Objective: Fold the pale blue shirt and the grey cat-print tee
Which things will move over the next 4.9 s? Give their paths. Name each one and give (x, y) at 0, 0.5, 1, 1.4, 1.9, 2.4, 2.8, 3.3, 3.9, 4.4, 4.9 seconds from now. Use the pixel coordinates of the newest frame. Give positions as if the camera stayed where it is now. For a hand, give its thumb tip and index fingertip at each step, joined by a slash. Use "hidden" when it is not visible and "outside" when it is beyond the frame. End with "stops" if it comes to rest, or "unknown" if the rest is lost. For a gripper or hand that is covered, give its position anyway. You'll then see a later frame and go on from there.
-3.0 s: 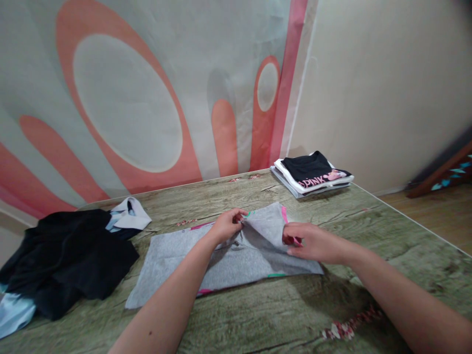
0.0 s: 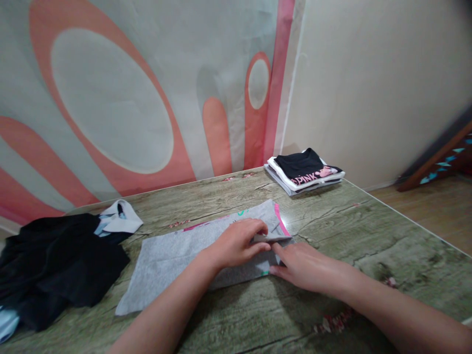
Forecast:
left hand: (268, 246)/(268, 237) (256, 240)/(260, 237) (275, 262)/(287, 261) (280, 282)/(294, 263) (252, 233)/(256, 228) (240, 239)/(246, 216) (232, 225)/(238, 221) (230, 221)/(235, 220) (263, 248)/(272, 236) (271, 256)/(273, 233) (274, 259)/(276, 236)
right hand: (272, 269)/(270, 252) (271, 273)/(260, 258) (301, 246)/(301, 248) (301, 245)/(305, 245) (284, 237)/(281, 230) (277, 235)/(270, 233) (273, 246)/(269, 247) (278, 255)/(277, 260) (293, 243)/(288, 239) (294, 236)/(293, 236) (290, 244)/(295, 245)

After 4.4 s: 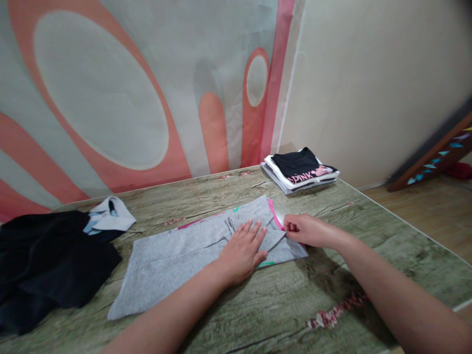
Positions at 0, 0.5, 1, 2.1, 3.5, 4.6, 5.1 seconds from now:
grey cat-print tee with pink collar: (213, 251) (214, 250) (214, 251) (220, 251) (224, 255) (219, 263) (219, 266)
left hand: (267, 254)/(270, 231) (270, 257)/(273, 234) (271, 258)/(270, 231) (222, 215)/(223, 200) (220, 226)/(215, 210) outside unknown
right hand: (291, 235)/(289, 234) (287, 242)/(292, 243) (280, 241)/(285, 245) (278, 231)/(284, 238) (222, 220)/(219, 207) (275, 342)/(257, 333) (287, 346)/(266, 346)

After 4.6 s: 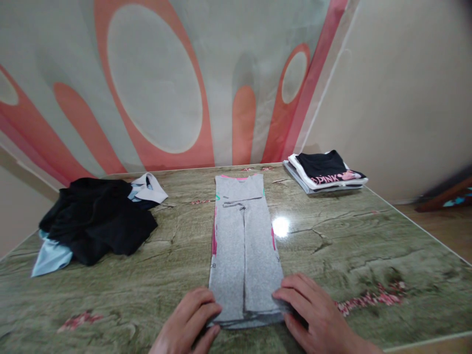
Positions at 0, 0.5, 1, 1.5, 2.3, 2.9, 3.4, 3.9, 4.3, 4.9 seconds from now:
grey cat-print tee with pink collar: (243, 240) (243, 241) (243, 242) (244, 242) (240, 233) (241, 231) (241, 228) (239, 229) (235, 229) (235, 229)
right hand: (289, 311)/(275, 300) (302, 314)/(283, 310) (297, 315)/(276, 303) (283, 321)/(274, 321) (252, 208)/(248, 197) (252, 210)/(247, 199) (256, 205)/(252, 196) (256, 206)/(253, 196) (262, 216)/(263, 208) (224, 203)/(222, 204)

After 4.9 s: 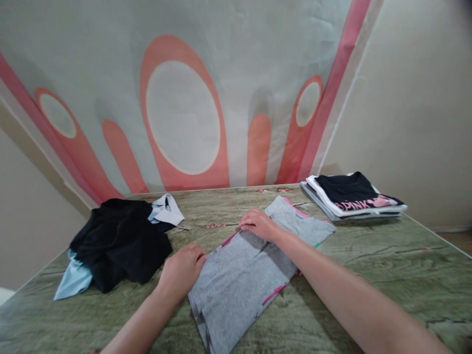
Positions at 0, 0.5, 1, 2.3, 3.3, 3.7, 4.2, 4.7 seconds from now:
left hand: (205, 255)/(205, 260) (204, 257)/(204, 263) (197, 254)/(198, 257) (228, 273)/(235, 252) (252, 249)/(260, 236) (253, 247)/(247, 227) (243, 237)/(246, 228) (240, 232)/(240, 232)
right hand: (241, 227)/(239, 227) (239, 230)/(240, 231) (240, 229)/(240, 228) (259, 211)/(255, 211) (249, 221)/(249, 222) (252, 218)/(248, 221) (248, 223)/(246, 223) (247, 223)/(246, 224)

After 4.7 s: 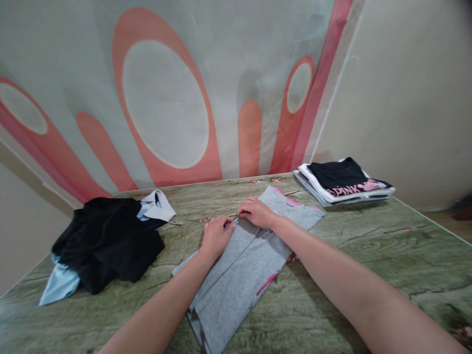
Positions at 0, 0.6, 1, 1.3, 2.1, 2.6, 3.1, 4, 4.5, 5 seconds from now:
grey cat-print tee with pink collar: (248, 251) (248, 249) (248, 250) (248, 250) (254, 246) (261, 250) (258, 245) (250, 244) (251, 253) (248, 235)
left hand: (234, 225)/(233, 224) (229, 225)/(232, 222) (249, 239)/(247, 221) (249, 241)/(253, 225) (248, 269)/(255, 245) (261, 276)/(264, 258) (254, 210)/(254, 199) (257, 254)/(260, 234) (254, 309)/(266, 289) (244, 255)/(249, 234)
right hand: (240, 215)/(240, 216) (246, 209)/(242, 210) (255, 203)/(258, 195) (257, 200)/(265, 191) (242, 198)/(240, 190) (279, 221)/(278, 209) (265, 210)/(264, 199) (290, 282)/(270, 261) (306, 323)/(283, 314) (269, 266)/(253, 251)

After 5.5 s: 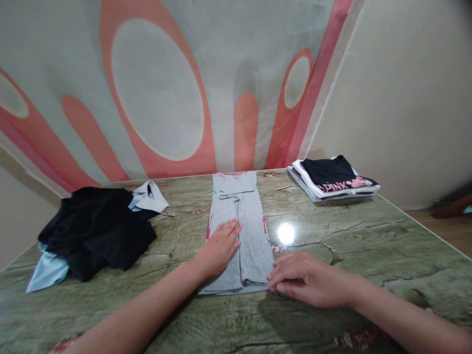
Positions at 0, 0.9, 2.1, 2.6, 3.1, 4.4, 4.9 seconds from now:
left hand: (240, 247)/(246, 230) (246, 279)/(247, 282) (249, 285)/(254, 287) (245, 280)/(259, 278) (244, 279)/(253, 285) (236, 271)/(246, 251) (235, 275)/(241, 256)
right hand: (277, 287)/(264, 290) (278, 283)/(269, 277) (274, 292)/(269, 290) (279, 258)/(270, 265) (280, 281)/(274, 292) (260, 306)/(251, 295) (265, 306)/(254, 300)

